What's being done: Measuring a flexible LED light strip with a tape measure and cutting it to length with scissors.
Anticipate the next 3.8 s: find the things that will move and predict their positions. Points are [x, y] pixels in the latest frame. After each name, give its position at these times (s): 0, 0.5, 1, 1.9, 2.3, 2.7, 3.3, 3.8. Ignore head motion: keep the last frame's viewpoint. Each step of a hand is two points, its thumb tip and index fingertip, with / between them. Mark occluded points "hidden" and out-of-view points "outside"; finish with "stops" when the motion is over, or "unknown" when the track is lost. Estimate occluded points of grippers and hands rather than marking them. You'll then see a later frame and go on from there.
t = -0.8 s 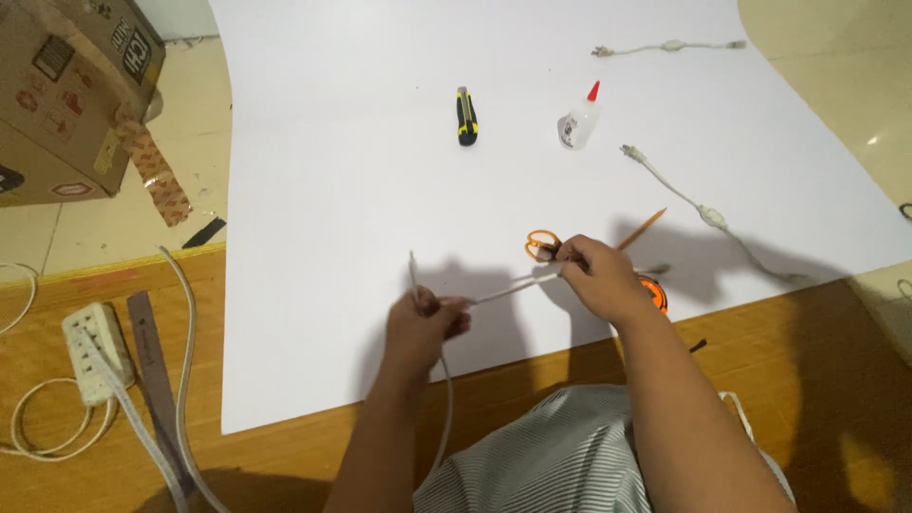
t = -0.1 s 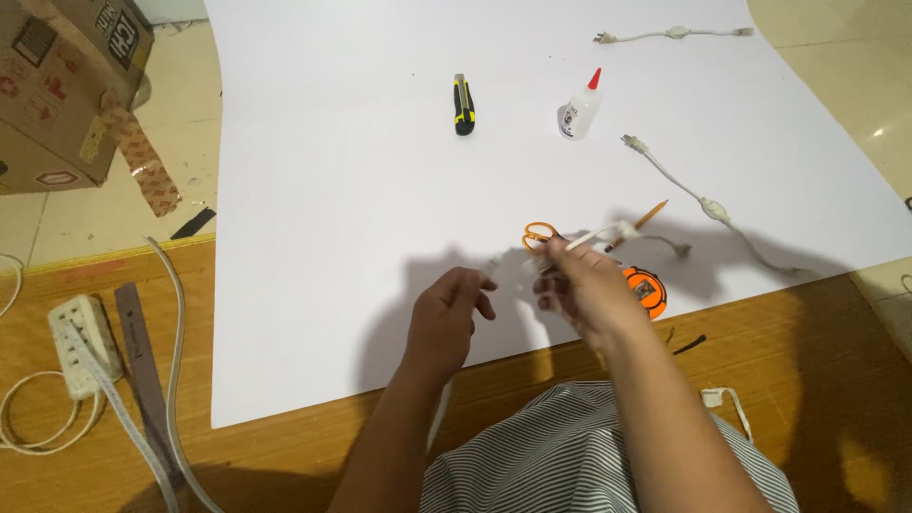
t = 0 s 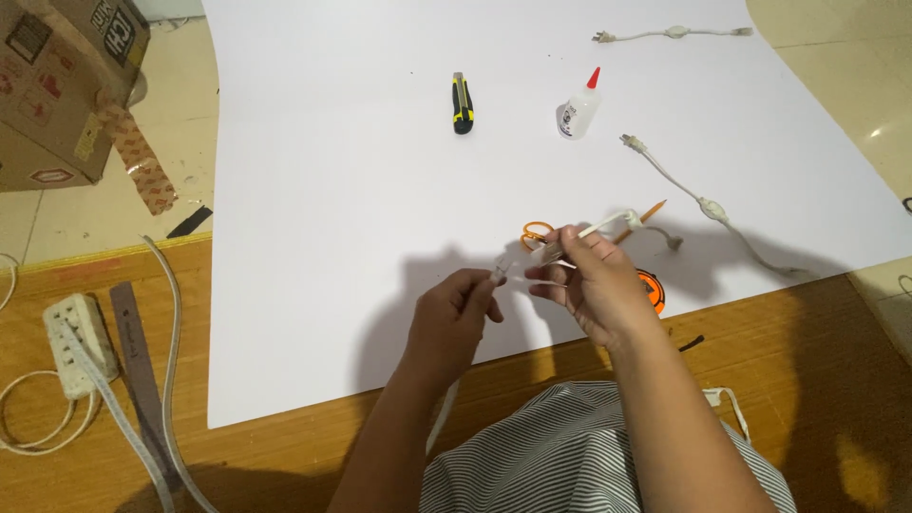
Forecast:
flexible white LED light strip: [446, 406] [505, 287] [442, 412] [492, 294] [494, 293] [498, 283] [514, 280] [468, 413]
short white power cord with plug: [628, 218] [609, 195] [587, 199] [577, 241] [579, 236] [584, 233] stops
left hand: [486, 280]/[501, 287] [497, 290]/[511, 298] [489, 293]/[495, 280] [499, 296]/[488, 291] [503, 293]/[492, 286] [503, 285]/[500, 276] [503, 282]/[501, 261] [489, 301]/[493, 291]
right hand: [573, 232]/[557, 243] [547, 234]/[535, 250] [520, 256]/[520, 259] [527, 264]/[533, 302] [510, 281]/[508, 292] [512, 271]/[509, 290] [545, 251]/[541, 256] [530, 269]/[529, 278]

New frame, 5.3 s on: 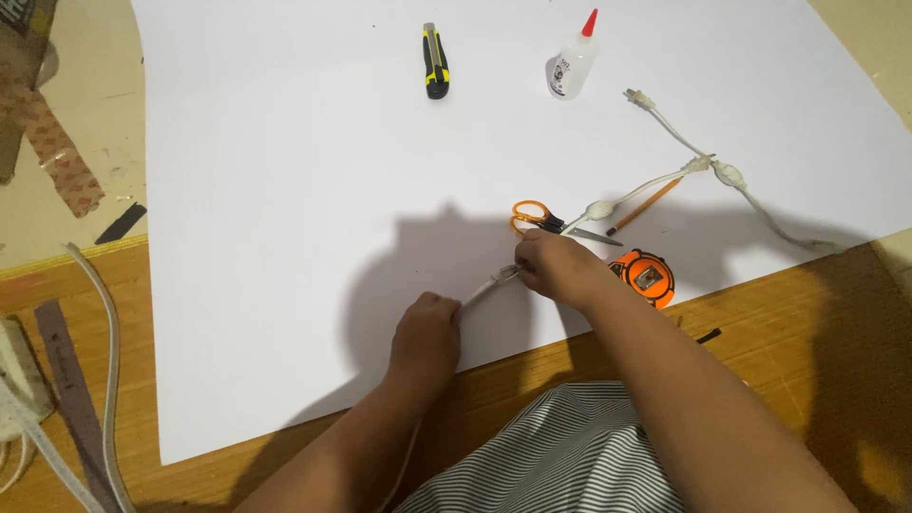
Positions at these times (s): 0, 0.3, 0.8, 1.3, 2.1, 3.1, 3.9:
flexible white LED light strip: [413, 442] [477, 284] [477, 288] [481, 280] [333, 388] [438, 297] [285, 440]
short white power cord with plug: [598, 209] [599, 211] [603, 211] [612, 210] [615, 226] [619, 230] [609, 238]
left hand: [452, 316]/[456, 307] [449, 287]/[461, 277] [461, 291]/[462, 297] [462, 290]/[463, 280] [460, 289]/[459, 288] [418, 315]/[416, 293] outside
right hand: [527, 276]/[526, 269] [526, 278]/[523, 269] [524, 283]/[524, 267] [522, 283]/[523, 277] [523, 288]/[524, 283] [517, 296]/[509, 289] [520, 296]/[508, 279]

